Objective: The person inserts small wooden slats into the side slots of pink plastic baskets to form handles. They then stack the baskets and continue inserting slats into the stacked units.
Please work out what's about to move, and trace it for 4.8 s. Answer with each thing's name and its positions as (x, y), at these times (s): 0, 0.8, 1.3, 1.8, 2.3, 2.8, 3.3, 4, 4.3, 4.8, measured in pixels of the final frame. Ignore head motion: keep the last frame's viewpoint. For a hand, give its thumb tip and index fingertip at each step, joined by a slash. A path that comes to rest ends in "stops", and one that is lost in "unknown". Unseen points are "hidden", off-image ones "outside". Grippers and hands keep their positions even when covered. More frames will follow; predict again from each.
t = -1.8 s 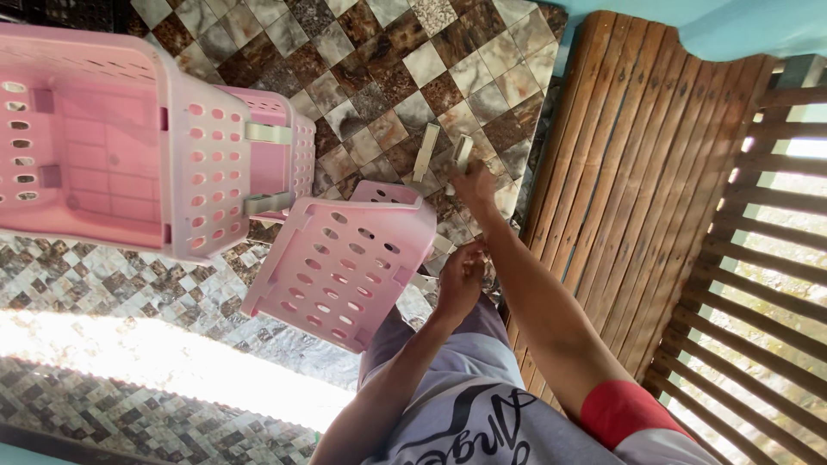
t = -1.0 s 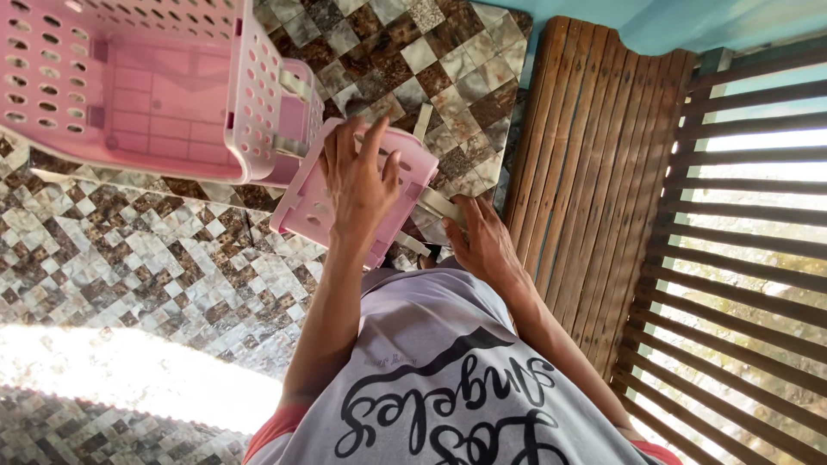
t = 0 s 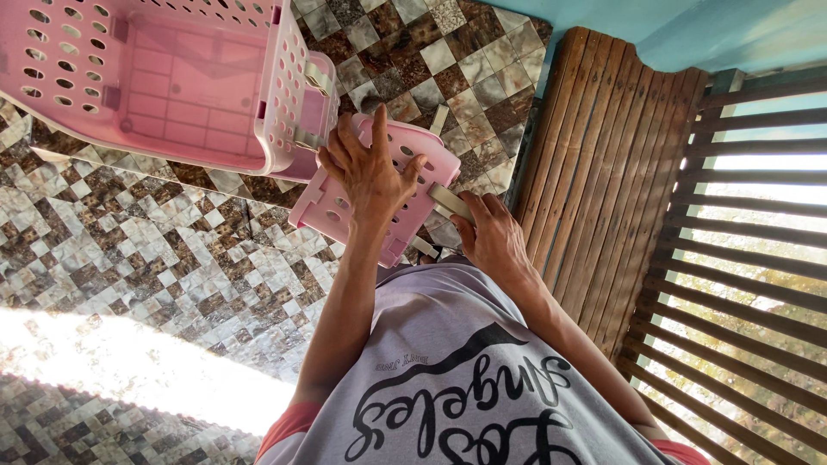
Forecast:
small beige slat: (450, 201) (448, 201) (464, 210) stops
small beige slat: (439, 120) (439, 120) (439, 120) (439, 120) (458, 128) (561, 156) (447, 261) (416, 277) (410, 269) (405, 261)
left hand: (424, 161)/(379, 108) (422, 154)/(381, 106) (491, 274)/(500, 272) (475, 214)/(463, 184) (474, 214)/(458, 188) (481, 278)/(487, 258) (396, 276)/(404, 268) (364, 212)/(336, 178) (372, 199)/(325, 164) (374, 201)/(327, 167)
right hand: (455, 219)/(463, 194) (452, 217)/(458, 192) (500, 171)/(497, 171) (445, 150)/(441, 128) (449, 153)/(450, 143) (537, 176)/(570, 153) (447, 276)/(459, 258) (425, 289)/(426, 261) (423, 282)/(420, 254) (424, 276)/(417, 249)

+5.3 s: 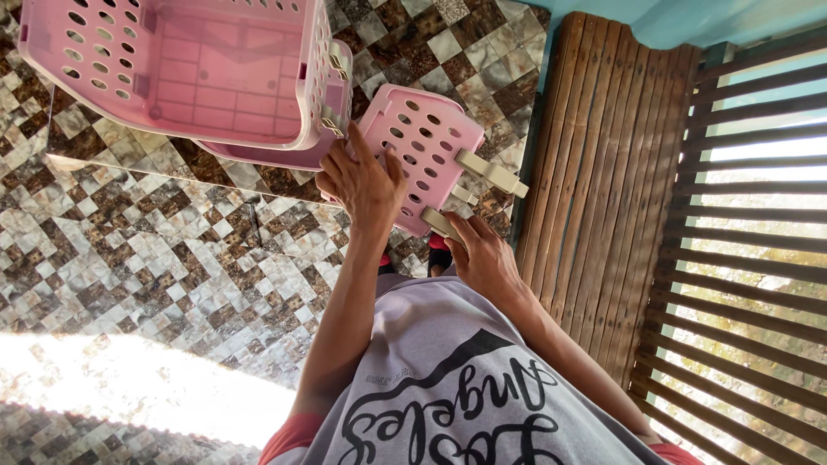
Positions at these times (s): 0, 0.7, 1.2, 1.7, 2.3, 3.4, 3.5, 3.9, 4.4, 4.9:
pink plastic basket: (413, 155) (467, 169) (526, 154) (531, 145) (539, 134) outside outside outside outside outside
small beige slat: (442, 226) (484, 285) hidden hidden hidden hidden hidden hidden hidden hidden
left hand: (389, 155)/(346, 124) (454, 167)/(448, 152) (457, 223)/(413, 170) (413, 211)/(421, 203) (306, 197)/(295, 108) outside outside outside outside outside
right hand: (449, 241)/(448, 214) (511, 236)/(526, 202) (459, 235)/(462, 232) (537, 241)/(600, 215) (687, 257)/(758, 193) outside outside outside outside outside

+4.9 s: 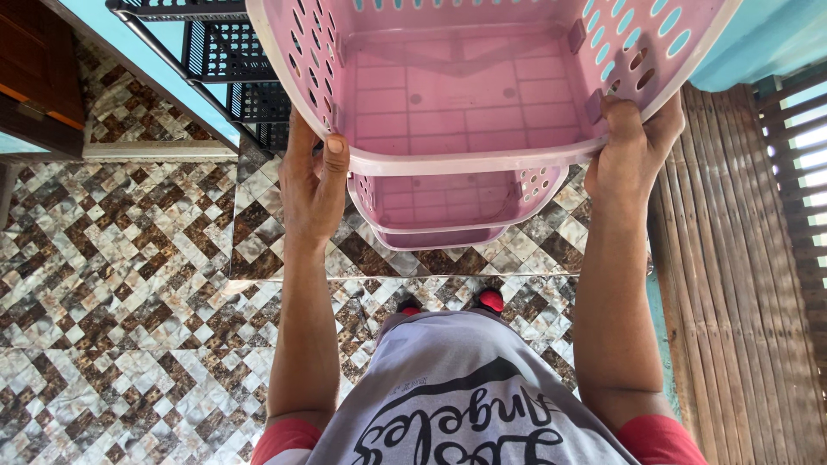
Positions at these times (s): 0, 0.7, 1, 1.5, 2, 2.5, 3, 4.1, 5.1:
left hand: (339, 145)/(309, 92) (333, 143)/(302, 88) (331, 142)/(301, 86) (397, 184)/(379, 164) (573, 173)/(550, 151) (566, 150)/(554, 144) (588, 138)/(568, 121) (556, 164)/(554, 147) (571, 182)/(565, 181)
right hand: (612, 104)/(629, 55) (616, 105)/(640, 55) (615, 106)/(641, 49) (599, 105)/(643, 49) (589, 90)/(639, 41) (633, 121)/(632, 81) (555, 99)/(552, 83) (573, 151)/(569, 126) (570, 158)/(568, 139)

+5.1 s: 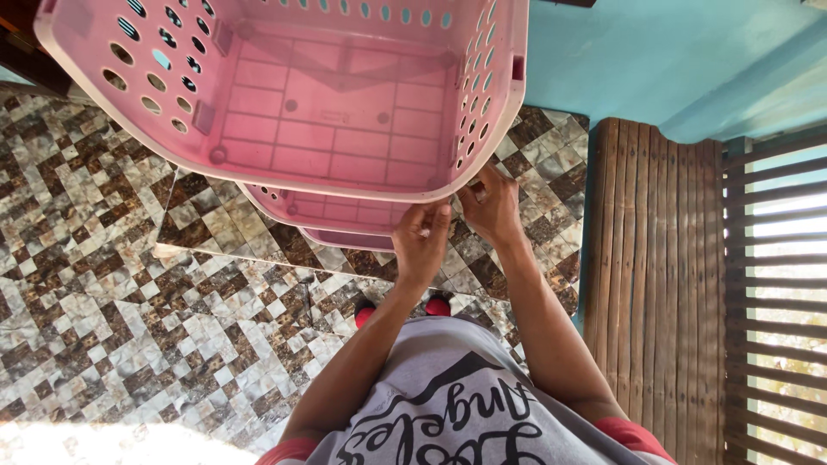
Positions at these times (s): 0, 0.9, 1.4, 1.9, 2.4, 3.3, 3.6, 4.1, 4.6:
left hand: (447, 207)/(448, 204) (495, 180)/(471, 143) (503, 159)/(450, 129) (497, 172)/(447, 132) (494, 169)/(449, 129) (303, 248)/(313, 243) (216, 174)/(221, 160) (228, 149)/(229, 122) (228, 156)/(228, 131)
right hand: (458, 182)/(458, 162) (456, 111)/(463, 85) (449, 118)/(458, 92) (451, 116)/(460, 87) (454, 117)/(459, 91) (311, 237)/(317, 235) (236, 178)/(244, 175) (224, 138)/(243, 131) (229, 149)/(244, 139)

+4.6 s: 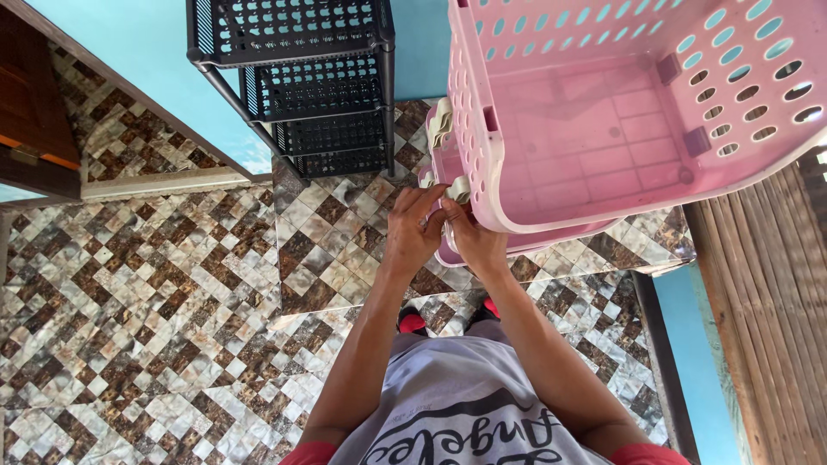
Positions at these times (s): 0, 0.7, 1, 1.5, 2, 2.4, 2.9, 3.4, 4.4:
pink plastic basket: (601, 119) (601, 119) (601, 119) (601, 119) (601, 119) (601, 119) (601, 119) (601, 119) (509, 125)
pink plastic basket: (536, 238) (536, 238) (536, 238) (536, 238) (536, 238) (536, 238) (536, 238) (536, 238) (507, 241)
left hand: (442, 208)/(444, 183) (426, 198)/(423, 180) (416, 158)/(411, 141) (425, 138)/(432, 101) (425, 135)/(433, 108) (426, 143)/(431, 116) (420, 158)/(421, 133) (435, 205)/(444, 181) (445, 239)/(437, 230)
right hand: (447, 200)/(456, 186) (440, 251)/(447, 248) (402, 227)/(410, 193) (396, 142)/(449, 123) (438, 122)/(450, 127) (434, 128)/(445, 131) (393, 212)/(394, 198) (440, 195)/(450, 197) (570, 208)/(569, 201)

